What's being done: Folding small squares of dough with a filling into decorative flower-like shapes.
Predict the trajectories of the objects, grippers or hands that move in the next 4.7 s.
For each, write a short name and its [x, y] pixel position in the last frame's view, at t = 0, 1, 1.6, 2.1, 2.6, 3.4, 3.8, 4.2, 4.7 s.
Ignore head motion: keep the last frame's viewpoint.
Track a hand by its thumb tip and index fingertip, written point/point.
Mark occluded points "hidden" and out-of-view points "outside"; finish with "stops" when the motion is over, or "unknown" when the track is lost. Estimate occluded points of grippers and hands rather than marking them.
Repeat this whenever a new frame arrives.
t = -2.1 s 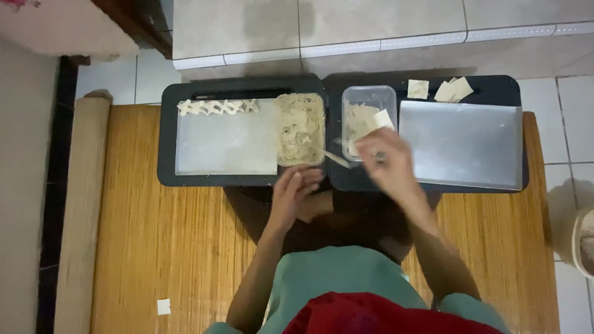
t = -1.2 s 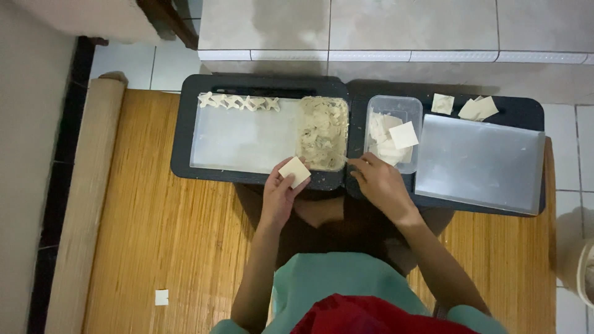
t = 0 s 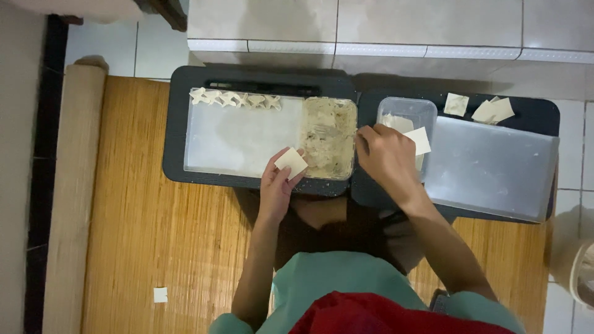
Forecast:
square dough wrapper: [291, 163] [292, 159] [291, 156] [305, 156] [303, 151] [284, 137] [282, 142] [286, 149] [288, 150]
metal fork: [353, 135] [343, 140] [353, 147] [359, 169] [353, 165] [351, 142] [351, 140] [347, 142] [346, 146]
left hand: [289, 167]/[289, 149] [295, 168]/[290, 148] [296, 166]/[288, 144] [300, 163]/[299, 144] [292, 155]/[297, 139] [277, 138]/[281, 124] [274, 146]/[277, 128] [278, 154]/[281, 137] [281, 153]/[283, 135]
right hand: [360, 138]/[360, 137] [350, 145]/[351, 144] [368, 150]/[363, 147] [374, 172]/[369, 168] [367, 167]/[361, 163] [370, 145]/[363, 144] [373, 144]/[369, 144] [355, 143]/[356, 146] [353, 149]/[353, 150]

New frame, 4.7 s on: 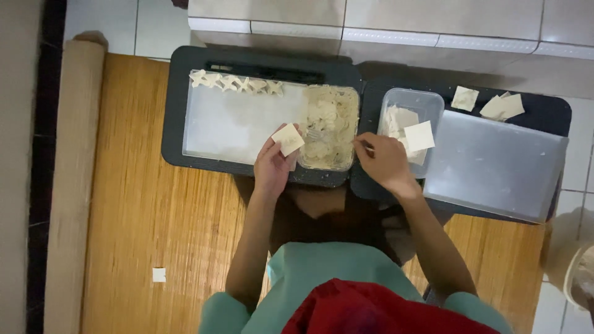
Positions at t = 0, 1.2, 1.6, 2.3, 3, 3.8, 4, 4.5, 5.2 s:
square dough wrapper: [288, 140] [313, 181] [292, 163] [288, 143] [286, 146] [316, 187] [316, 193] [303, 173] [302, 126]
metal fork: [347, 139] [364, 188] [374, 137] [346, 134] [345, 137] [365, 195] [372, 201] [370, 195] [354, 128]
left hand: [280, 143]/[284, 125] [304, 180]/[313, 163] [284, 163]/[293, 146] [279, 146]/[282, 128] [276, 151]/[277, 131] [304, 189]/[314, 165] [305, 196]/[317, 171] [296, 184]/[292, 158] [293, 134]/[280, 110]
right hand: [354, 143]/[355, 143] [395, 185]/[381, 189] [409, 141]/[394, 136] [354, 137]/[358, 136] [356, 136]/[357, 135] [387, 195]/[382, 195] [400, 199]/[392, 199] [393, 196]/[387, 192] [382, 131]/[374, 127]

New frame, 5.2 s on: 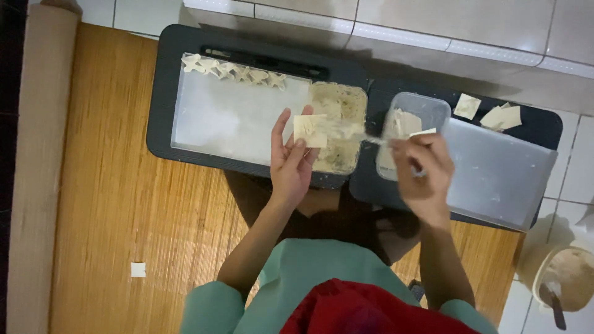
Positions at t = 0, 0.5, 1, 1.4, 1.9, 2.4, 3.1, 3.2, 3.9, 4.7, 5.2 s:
square dough wrapper: [310, 131] [296, 114] [312, 122] [326, 135] [313, 135] [288, 131] [280, 139] [281, 139] [293, 144] [302, 153] [294, 145]
metal fork: [368, 138] [361, 134] [371, 134] [400, 139] [386, 160] [380, 147] [347, 139] [346, 140] [359, 149] [365, 188] [360, 176]
left hand: [300, 139]/[286, 112] [287, 123]/[272, 100] [304, 132]/[293, 106] [308, 143]/[311, 122] [297, 146]/[296, 123] [272, 140]/[271, 121] [267, 146]/[267, 129] [268, 146]/[269, 128] [282, 155]/[279, 132] [296, 170]/[288, 140] [286, 163]/[278, 138]
right hand: [397, 144]/[390, 139] [387, 144]/[382, 139] [400, 142]/[395, 137] [432, 147]/[426, 142] [413, 171]/[407, 166] [404, 159]/[396, 151] [354, 142]/[356, 142] [356, 140]/[357, 140] [377, 152]/[372, 148] [390, 196]/[385, 200] [390, 183]/[379, 182]

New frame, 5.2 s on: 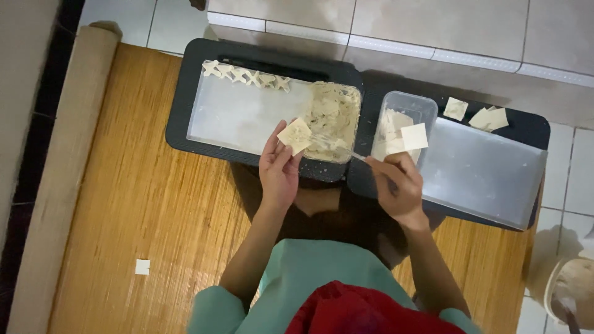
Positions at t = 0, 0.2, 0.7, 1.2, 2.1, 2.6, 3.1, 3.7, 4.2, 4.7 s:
square dough wrapper: [296, 136] [300, 136] [303, 135] [299, 132] [318, 143] [324, 130] [313, 125] [310, 125] [305, 127] [303, 130]
metal fork: [353, 154] [355, 146] [352, 145] [352, 145] [370, 142] [373, 137] [363, 138] [353, 141] stops
left hand: [289, 151]/[282, 130] [291, 149]/[287, 129] [290, 148]/[289, 128] [292, 140]/[286, 117] [296, 132]/[315, 127] [305, 125]/[317, 118] [294, 125]/[304, 116] [291, 123]/[301, 113] [285, 124]/[297, 116] [284, 129]/[294, 118]
right hand: [379, 161]/[369, 159] [381, 155]/[373, 150] [374, 144]/[364, 146] [375, 149]/[366, 146] [402, 137]/[390, 139] [400, 142]/[391, 139] [396, 145]/[385, 140] [373, 143]/[362, 139] stops

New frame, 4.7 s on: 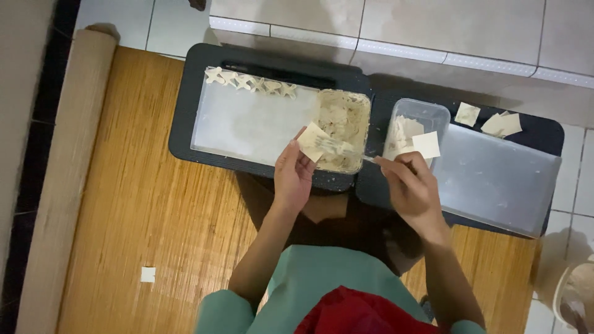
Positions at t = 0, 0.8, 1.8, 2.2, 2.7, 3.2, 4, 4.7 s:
square dough wrapper: [314, 142] [316, 165] [332, 183] [341, 187] [347, 184] [348, 182] [356, 179] [363, 182]
metal fork: [362, 156] [394, 161] [369, 157] stops
left hand: [294, 142]/[303, 128] [297, 160]/[310, 150] [331, 199]/[314, 174] [339, 198]/[315, 172] [354, 203]/[324, 165] [351, 194]/[325, 162] [365, 181]/[341, 164] [365, 186]/[341, 161]
right hand: [390, 162]/[378, 156] [429, 180]/[416, 174] [358, 187]/[351, 178] [358, 175]/[353, 172] [364, 169]/[361, 168] [369, 167]/[364, 165] [369, 172]/[363, 168] [375, 174]/[369, 166]

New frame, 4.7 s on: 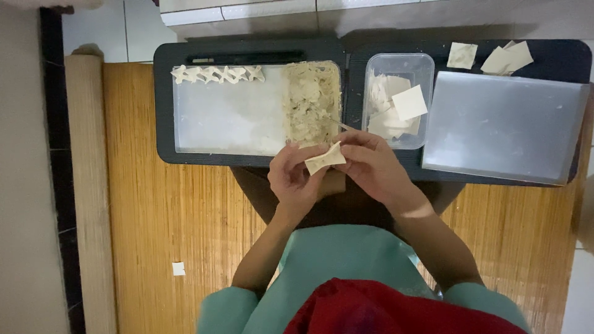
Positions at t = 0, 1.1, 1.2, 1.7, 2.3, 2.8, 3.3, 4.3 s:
square dough wrapper: [326, 160] [340, 176] [342, 178] [346, 171] [352, 162] [349, 164] [350, 168] [351, 174]
left hand: [328, 164]/[293, 144] [340, 179]/[295, 148] [339, 178]/[298, 148] [344, 181]/[306, 144] [348, 176]/[332, 151] [352, 171]/[321, 152] [350, 169]/[319, 155] [348, 177]/[320, 157]
right hand: [341, 148]/[335, 141] [352, 181]/[349, 169] [353, 182]/[352, 173] [355, 172]/[358, 166] [357, 158]/[353, 149] [350, 156]/[346, 150] [353, 164]/[354, 154] [350, 170]/[348, 162]

